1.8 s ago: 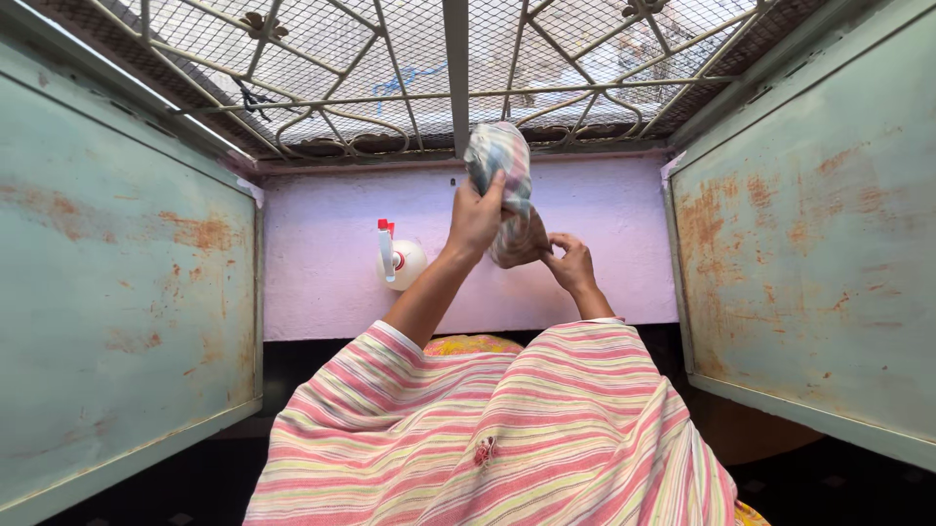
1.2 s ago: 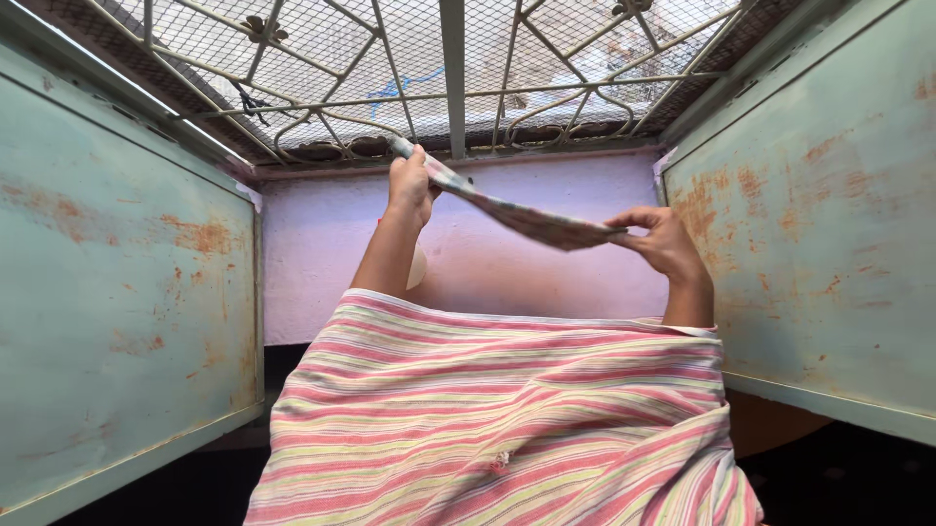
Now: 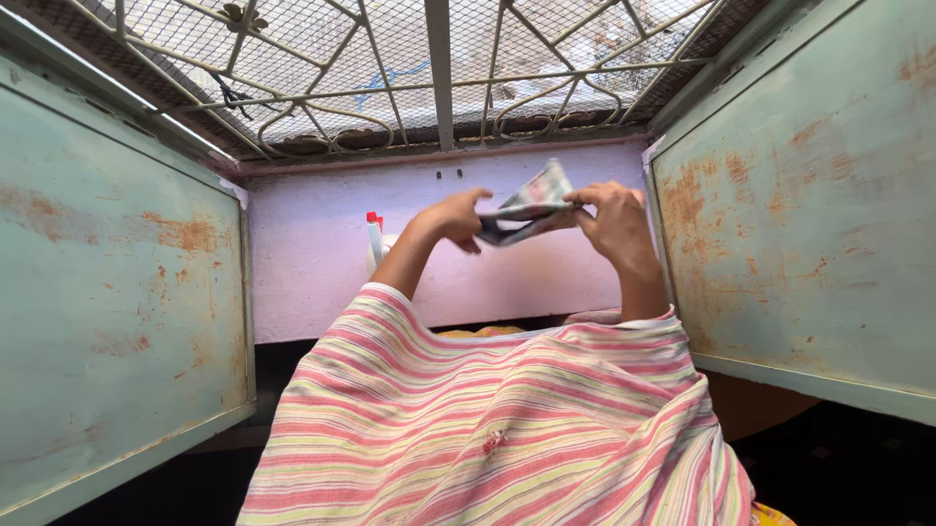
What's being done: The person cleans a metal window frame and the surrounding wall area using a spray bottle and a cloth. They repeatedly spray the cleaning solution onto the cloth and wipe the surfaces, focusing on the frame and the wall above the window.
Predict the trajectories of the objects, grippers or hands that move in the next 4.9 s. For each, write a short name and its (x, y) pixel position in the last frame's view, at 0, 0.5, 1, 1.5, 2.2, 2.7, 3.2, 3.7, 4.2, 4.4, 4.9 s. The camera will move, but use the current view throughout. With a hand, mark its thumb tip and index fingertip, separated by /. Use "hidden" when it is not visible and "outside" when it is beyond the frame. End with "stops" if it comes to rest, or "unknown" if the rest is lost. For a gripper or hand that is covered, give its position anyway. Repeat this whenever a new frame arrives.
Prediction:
checkered cloth: (531, 210) (532, 224) (479, 223) (479, 223) (479, 223) (442, 165) outside (386, 15) outside outside (207, 32)
left hand: (474, 229)/(490, 201) (480, 208)/(491, 203) (462, 272)/(462, 269) (458, 233)/(461, 219) (413, 211)/(421, 198) (384, 176)/(390, 162) (317, 115)/(316, 76) (299, 130)/(300, 101) (232, 153)/(224, 127) (205, 164)/(195, 138) (195, 164)/(189, 138)
right hand: (571, 208)/(565, 192) (581, 207)/(574, 192) (553, 246)/(546, 230) (544, 197)/(543, 209) (513, 246)/(538, 233) (458, 146)/(472, 137) outside (406, 6)/outside (136, 19)/(75, 9) (195, 44)/(150, 36) (225, 82)/(184, 76)

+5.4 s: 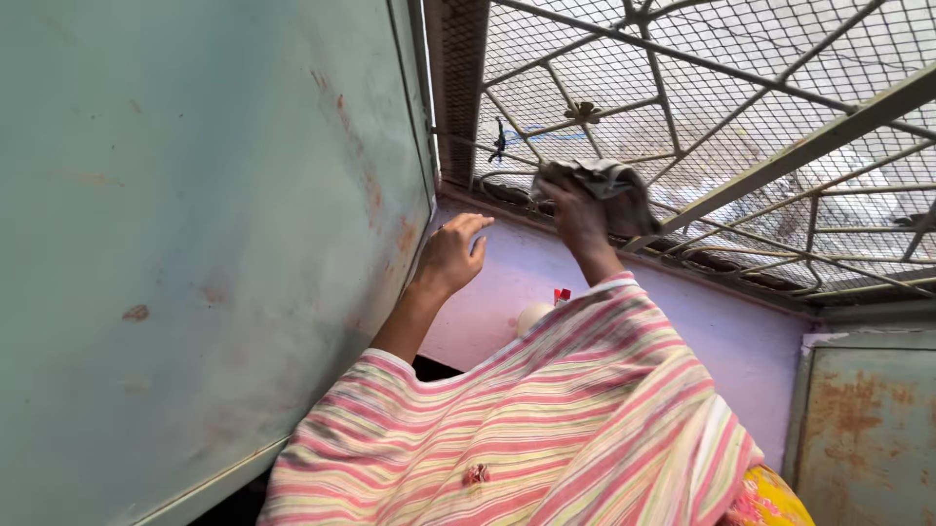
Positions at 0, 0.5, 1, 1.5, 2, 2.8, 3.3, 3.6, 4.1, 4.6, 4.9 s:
checkered cloth: (603, 194) (440, 171) (415, 192) (423, 158) (450, 240) (537, 281) (678, 317) (684, 368) (740, 380) (691, 382) (691, 382)
white spray bottle with red nozzle: (538, 316) (538, 316) (538, 316) (538, 316) (538, 316) (538, 316) (538, 316) (538, 316) (538, 316) (538, 316) (560, 343)
left hand: (481, 240)/(488, 220) (456, 257)/(463, 244) (440, 316)/(442, 308) (410, 305)/(424, 293) (416, 276)/(414, 236) (529, 287)/(524, 257) (643, 299)/(653, 285) (660, 341)/(679, 334) (713, 380)/(726, 387) (615, 344)/(633, 322) (572, 325)/(579, 294)
right hand: (561, 203)/(538, 180) (459, 160)/(463, 125) (413, 169)/(440, 132) (430, 154)/(425, 113) (462, 225)/(450, 193) (573, 277)/(565, 254) (712, 339)/(709, 317) (714, 386)/(717, 368) (775, 414)/(778, 398) (699, 410)/(699, 390) (683, 390)/(684, 373)

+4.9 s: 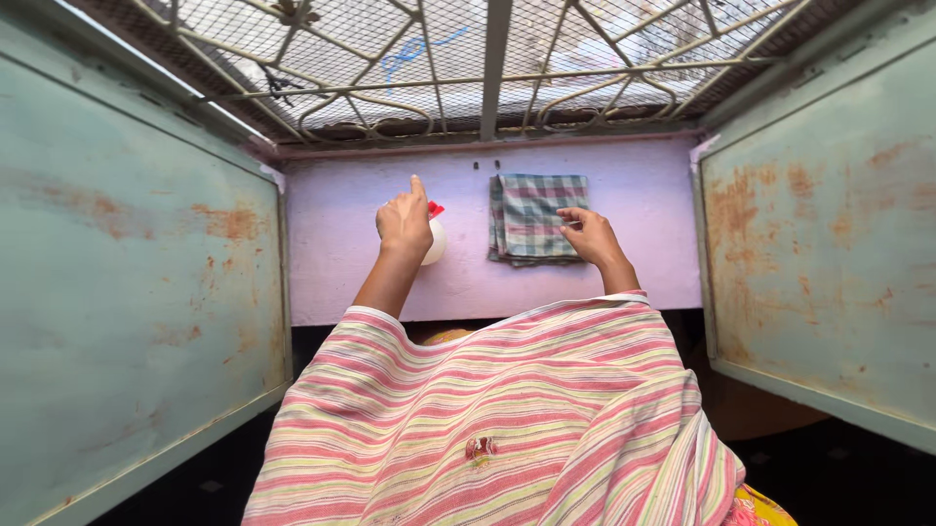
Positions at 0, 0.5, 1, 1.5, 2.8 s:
white spray bottle with red nozzle: (430, 240) (447, 208) (456, 200) (457, 197) (449, 209)
left hand: (418, 219)/(412, 184) (430, 192)/(437, 183) (443, 185)/(443, 173) (447, 173)/(444, 163) (493, 147)/(459, 67)
right hand: (562, 228)/(561, 212) (562, 220)/(561, 205) (575, 208)/(574, 193) (570, 200)/(571, 189) (491, 146)/(518, 78)

